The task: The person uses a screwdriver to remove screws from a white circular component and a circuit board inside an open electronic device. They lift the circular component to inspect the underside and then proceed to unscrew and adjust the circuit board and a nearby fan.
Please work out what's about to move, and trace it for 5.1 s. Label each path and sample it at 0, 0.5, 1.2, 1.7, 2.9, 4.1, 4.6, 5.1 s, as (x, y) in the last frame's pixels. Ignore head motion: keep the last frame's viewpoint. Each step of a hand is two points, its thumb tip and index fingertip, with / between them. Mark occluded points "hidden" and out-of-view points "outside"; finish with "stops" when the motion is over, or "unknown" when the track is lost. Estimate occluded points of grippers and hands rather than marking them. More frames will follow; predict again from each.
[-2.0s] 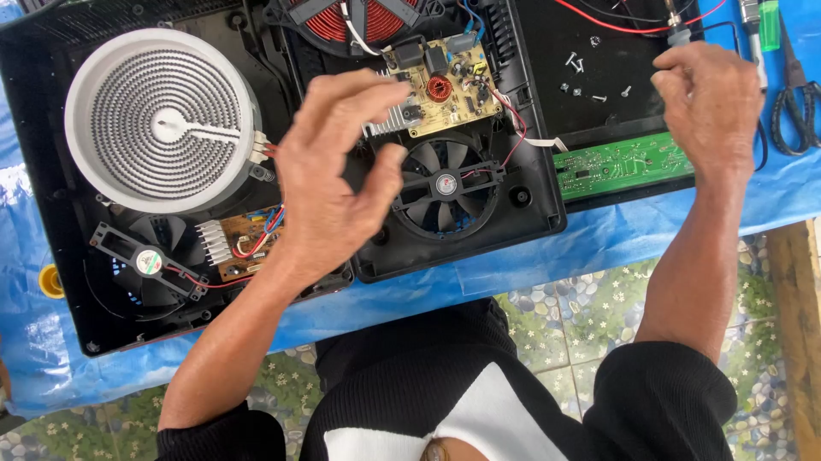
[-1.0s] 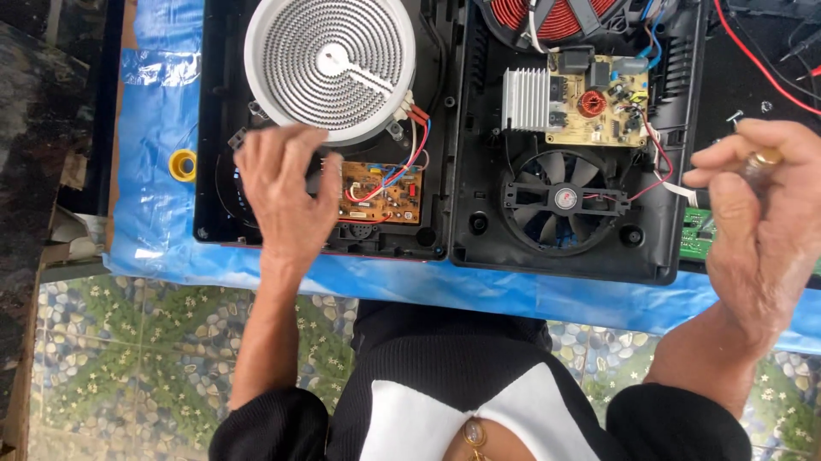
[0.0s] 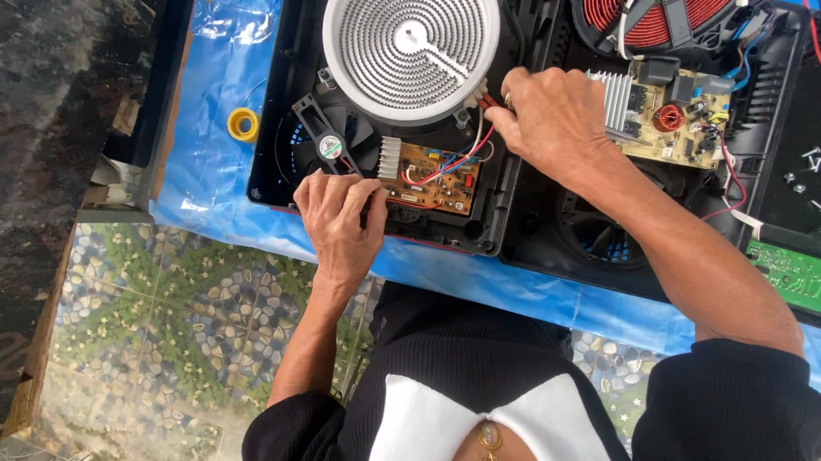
clear-handled screwdriver: (503, 102) (536, 128) (471, 147) (461, 138) (462, 128) (458, 127) (459, 135) (461, 135)
left hand: (381, 182)/(378, 185) (389, 170)/(388, 177) (398, 173)/(392, 174) (400, 173)/(394, 175) (434, 175)/(417, 166) (415, 179)/(411, 171) (312, 83)/(304, 75) (312, 78)/(310, 70)
right hand: (491, 111)/(524, 100) (536, 160)/(543, 130) (474, 160)/(473, 152) (479, 146)/(485, 144) (471, 135)/(487, 141) (470, 133)/(484, 141) (463, 141)/(486, 143) (466, 142)/(486, 140)

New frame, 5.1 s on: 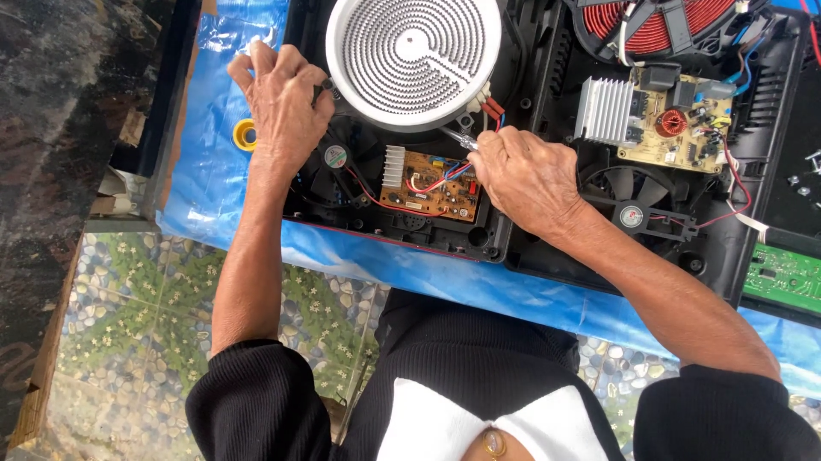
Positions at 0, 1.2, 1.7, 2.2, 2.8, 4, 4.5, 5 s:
white round heating element: (413, 45) (421, 24) (417, 32) (412, 40) (415, 35) (440, 37) (440, 37) (422, 37)
clear-handled screwdriver: (470, 143) (499, 137) (535, 130) (543, 53) (561, 47) (584, 46) (584, 45) (572, 31)
left hand: (321, 89)/(319, 81) (298, 12)/(296, 34) (316, 39)/(309, 51) (319, 78)/(315, 73) (318, 88)/(317, 81) (347, 81)/(348, 78) (496, 152)/(459, 131) (521, 129)/(516, 116)
right hand: (475, 150)/(494, 148) (496, 141)/(512, 133) (549, 132)/(554, 137) (560, 48)/(559, 67) (573, 46)/(567, 57) (598, 37)/(585, 66) (601, 42)/(584, 67) (595, 29)/(578, 50)

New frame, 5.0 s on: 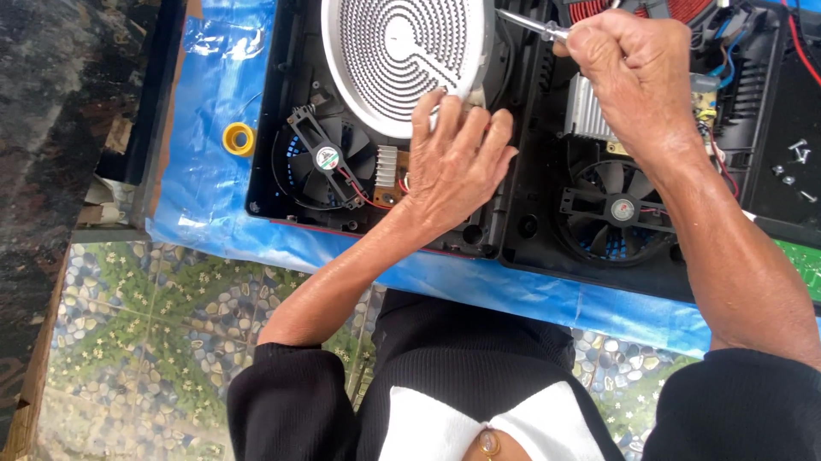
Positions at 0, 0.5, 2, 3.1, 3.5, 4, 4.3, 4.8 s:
white round heating element: (404, 41) (421, 41) (370, 34) (312, 49) (299, 53) (295, 57) (295, 58) (331, 24)
clear-handled screwdriver: (552, 32) (559, 48) (489, 62) (414, 137) (401, 143) (393, 153) (392, 154) (443, 110)
left hand: (505, 130)/(500, 118) (498, 98)/(508, 106) (401, 153)/(398, 145) (376, 182)/(370, 182) (372, 185)/(364, 185) (368, 189)/(361, 189) (366, 189)/(362, 192) (381, 174)/(378, 172)
right hand: (575, 30)/(559, 51) (576, 41)/(562, 65) (505, 70)/(506, 78) (428, 170)/(430, 127) (417, 174)/(416, 135) (414, 189)/(404, 143) (412, 186)/(405, 144) (458, 135)/(456, 106)

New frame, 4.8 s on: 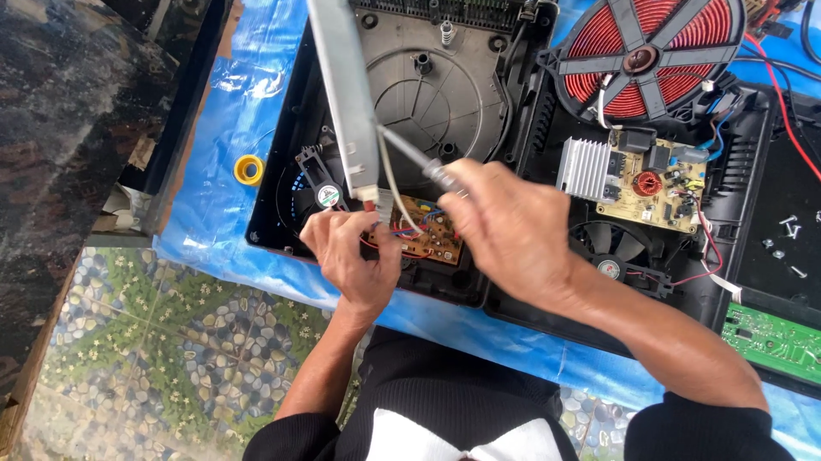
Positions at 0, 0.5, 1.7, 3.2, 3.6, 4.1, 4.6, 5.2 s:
white round heating element: (344, 83) (393, 86) (420, 92) stops
clear-handled screwdriver: (436, 172) (514, 124) (547, 136) (567, 160) (562, 162) (570, 163) (581, 149) (558, 79)
left hand: (378, 220)/(374, 218) (424, 194)/(433, 186) (450, 186)/(454, 183) (314, 132)/(304, 124) (320, 132)/(315, 118) (317, 124)/(327, 116) (312, 133)/(321, 103) (314, 79)/(334, 81)
right hand: (448, 196)/(449, 169) (536, 129)/(518, 130) (560, 141)/(546, 150) (584, 171)/(573, 170) (579, 174)/(572, 173) (585, 176)/(580, 172) (596, 163)/(592, 157) (570, 109)/(568, 86)

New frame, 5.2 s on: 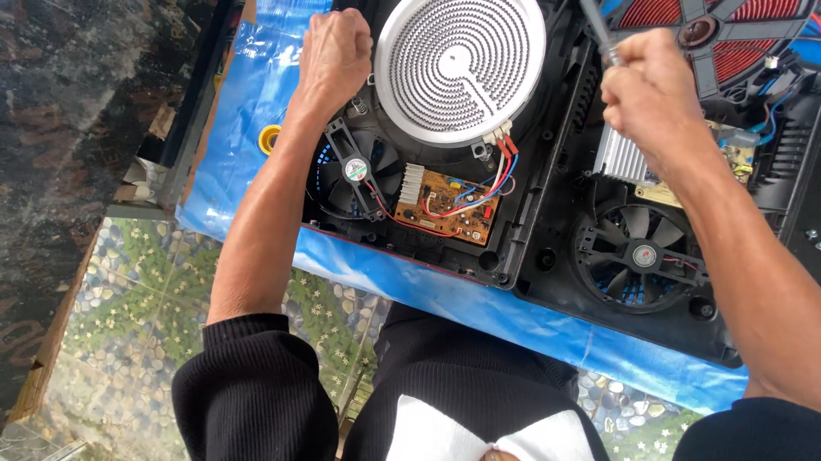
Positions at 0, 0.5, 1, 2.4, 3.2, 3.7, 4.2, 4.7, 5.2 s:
white round heating element: (459, 64) (456, 62) (459, 61) (450, 64) (439, 69) stops
clear-handled screwdriver: (608, 49) (568, 12) (562, 12) (546, 9) (533, 8) (535, 11) (518, 2) (505, 0) (536, 17)
left hand: (344, 44)/(364, 46) (362, 39)/(362, 48) (367, 37)/(358, 36) (343, 42)/(360, 12) (328, 77)/(344, 41) (322, 108)/(333, 89) (351, 155)/(359, 135) (367, 161)/(373, 142) (401, 184)/(403, 173)
right hand: (618, 83)/(618, 57) (593, 33)/(589, 23) (577, 28)/(566, 35) (561, 20)/(553, 35) (545, 21)/(539, 32) (546, 20)/(540, 28) (534, 8)/(518, 21) (531, 1)/(525, 22) (568, 32)/(556, 52)

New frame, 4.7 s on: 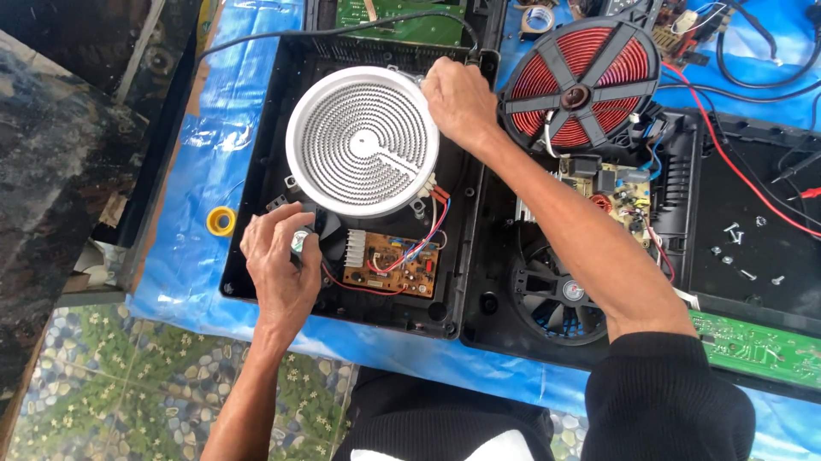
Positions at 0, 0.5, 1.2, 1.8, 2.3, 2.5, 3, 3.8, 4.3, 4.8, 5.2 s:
clear-handled screwdriver: (421, 81) (448, 93) (464, 214) (464, 212) (442, 233) (441, 245) (442, 217) (306, 188) (308, 182) (402, 64) (401, 67)
left hand: (309, 235)/(312, 218) (341, 255)/(342, 244) (408, 284)/(402, 279) (399, 286)/(394, 284) (402, 278)/(396, 273) (403, 277)/(397, 272) (403, 278)/(396, 273) (276, 231)/(270, 229) (273, 195)/(272, 193) (271, 219)/(270, 216) (288, 230)/(286, 232)
right hand: (443, 79)/(440, 96) (477, 103)/(469, 120) (485, 228)/(484, 217) (483, 227)/(486, 219) (466, 243)/(453, 226) (462, 255)/(453, 240) (462, 225)/(447, 202) (310, 197)/(339, 182) (316, 170)/(337, 178) (408, 64)/(407, 59) (416, 62)/(413, 62)

